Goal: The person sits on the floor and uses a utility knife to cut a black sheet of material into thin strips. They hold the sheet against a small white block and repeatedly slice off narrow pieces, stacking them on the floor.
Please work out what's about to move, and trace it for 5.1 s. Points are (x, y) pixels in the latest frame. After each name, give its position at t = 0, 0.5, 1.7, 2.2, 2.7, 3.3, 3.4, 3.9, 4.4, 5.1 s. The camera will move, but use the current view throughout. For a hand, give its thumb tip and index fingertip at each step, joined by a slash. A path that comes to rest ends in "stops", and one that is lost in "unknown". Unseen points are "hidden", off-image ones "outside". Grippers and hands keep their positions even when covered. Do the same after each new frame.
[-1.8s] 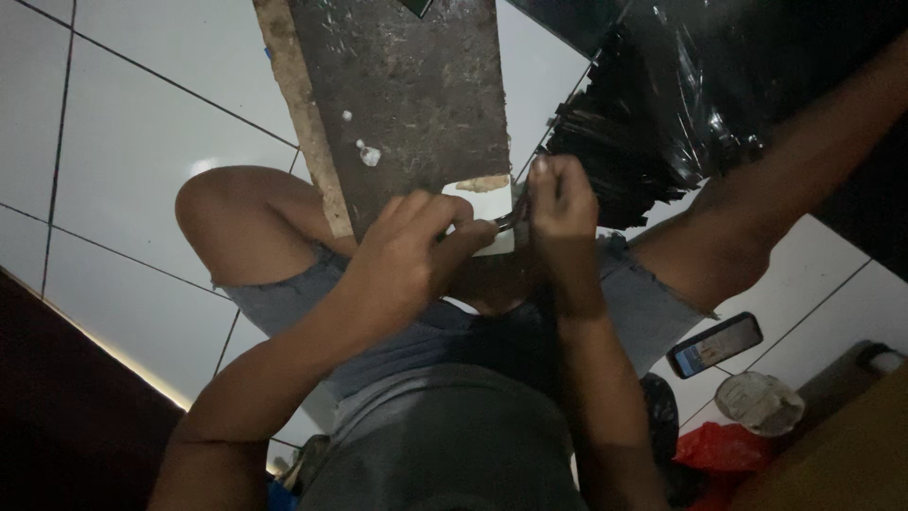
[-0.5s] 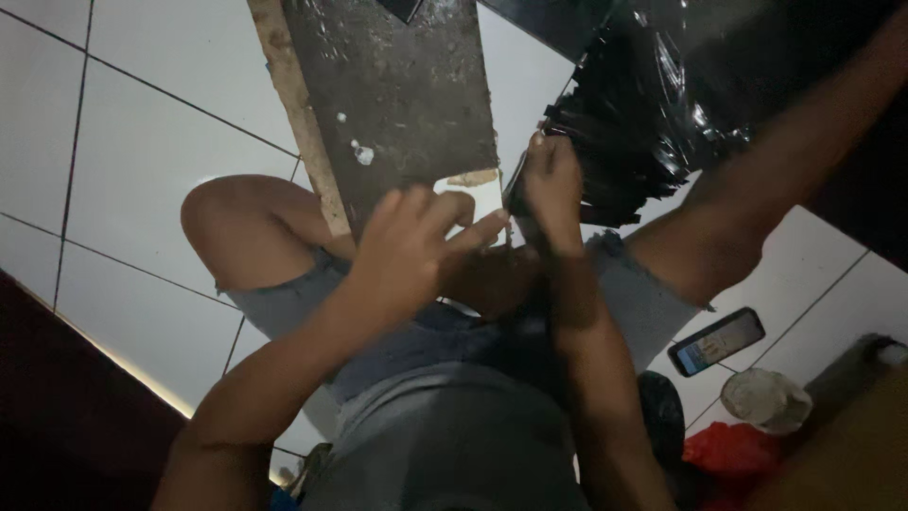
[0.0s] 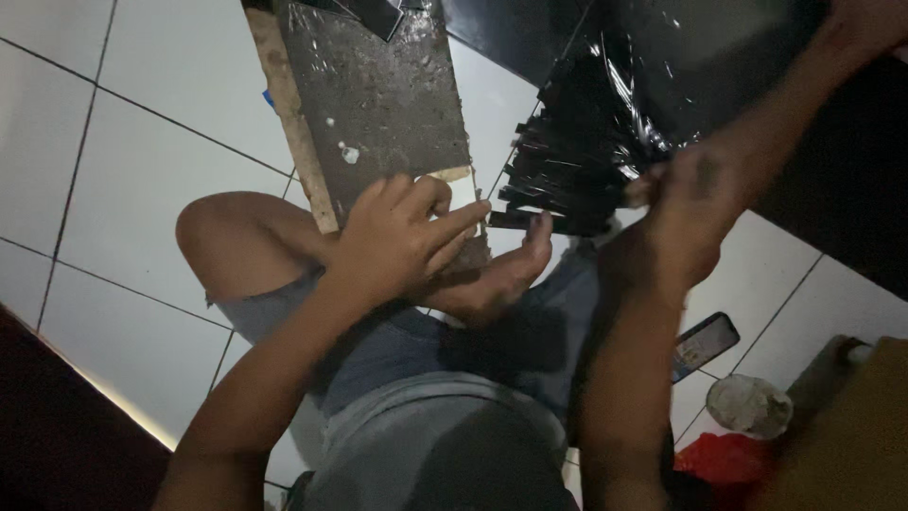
black strip: hidden hidden (425, 205) (375, 228) (375, 228) (457, 207) (459, 206) (476, 205) (487, 193) (634, 201)
left hand: (461, 236)/(484, 206) (397, 157)/(403, 125) (394, 236)/(405, 210) (432, 233)/(435, 205) (415, 244)/(433, 211) (425, 235)/(439, 213) (426, 236)/(439, 215) (431, 238)/(449, 212) (439, 236)/(457, 201) (459, 244)/(465, 197)
right hand: (682, 158)/(683, 156) (646, 164)/(656, 154) (521, 201)/(524, 182) (455, 218)/(448, 197) (496, 232)/(459, 200) (484, 180)/(484, 192) (488, 176)/(487, 189) (505, 154)/(506, 174) (514, 148)/(515, 165) (652, 176)/(657, 174)

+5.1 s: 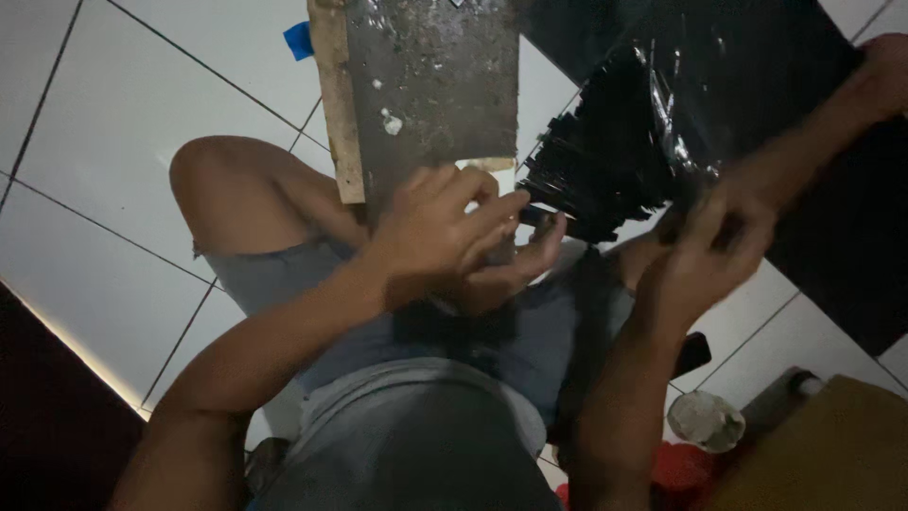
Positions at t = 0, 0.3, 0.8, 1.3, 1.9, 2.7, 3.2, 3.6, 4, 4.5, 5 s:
black strip: (678, 227) (522, 212) (438, 221) (426, 203) (427, 205) (506, 208) (513, 209) (515, 205) (517, 208) (519, 207) (554, 179)
left hand: (509, 244)/(525, 196) (503, 211)/(515, 167) (482, 239)/(496, 182) (481, 228)/(493, 198) (478, 243)/(501, 205) (465, 239)/(492, 216) (472, 244)/(503, 215) (476, 239)/(502, 215) (475, 231)/(505, 210) (476, 237)/(506, 213) (477, 231)/(530, 200)
right hand: (704, 206)/(707, 205) (454, 320)/(461, 306) (516, 209)/(515, 189) (519, 211)/(514, 188) (533, 240)/(518, 208) (540, 185)/(534, 199) (543, 171)/(536, 189) (541, 160)/(535, 179) (541, 154)/(536, 172) (539, 146)/(535, 163) (610, 141)/(605, 150)

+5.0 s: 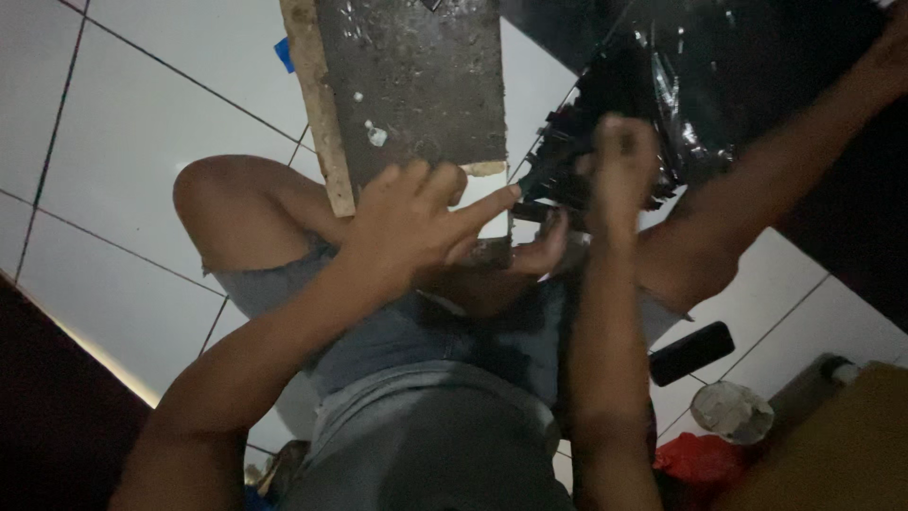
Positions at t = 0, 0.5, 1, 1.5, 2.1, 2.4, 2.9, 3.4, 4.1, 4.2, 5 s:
black strip: hidden hidden hidden (397, 9) (476, 193) (407, 198) (408, 208) (411, 208) (504, 201) (504, 202) (528, 191)
left hand: (468, 222)/(518, 188) (463, 199)/(484, 171) unknown
right hand: (614, 120)/(610, 130) (729, 146)/(729, 140) (651, 203)/(667, 191) (630, 221)/(637, 206) (524, 212)/(523, 182) (497, 213)/(500, 181) (503, 211)/(499, 191) (540, 236)/(508, 207) (533, 172)/(529, 185) (539, 169)/(534, 182) (563, 139)/(559, 158)

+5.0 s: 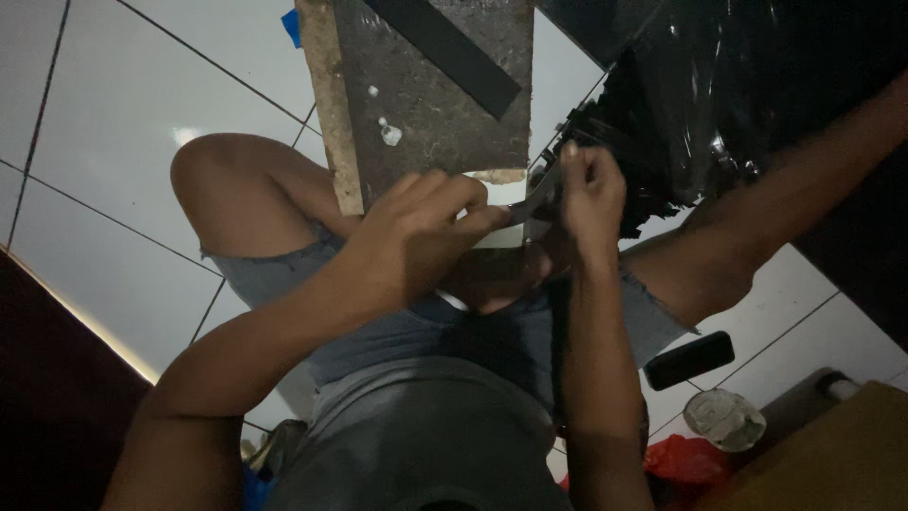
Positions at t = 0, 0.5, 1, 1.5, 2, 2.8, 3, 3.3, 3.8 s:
black strip: (533, 202) (565, 173) (522, 220) (422, 196) (403, 204) (422, 219) (465, 215) (505, 215) (512, 211)
left hand: (473, 241)/(503, 219) (485, 242)/(504, 212) (516, 241)/(537, 219) (456, 237)/(464, 182) (464, 231)/(479, 209) (487, 251)/(492, 209) (466, 247)/(486, 213) (454, 244)/(481, 221) (463, 243)/(486, 224)
right hand: (572, 148)/(566, 166) (619, 143)/(616, 155) (516, 311)/(523, 293) (512, 217)/(509, 193) (509, 225)/(505, 206) (529, 193)/(527, 194) (530, 190)/(528, 204) (540, 184)/(536, 199) (553, 157)/(549, 177)

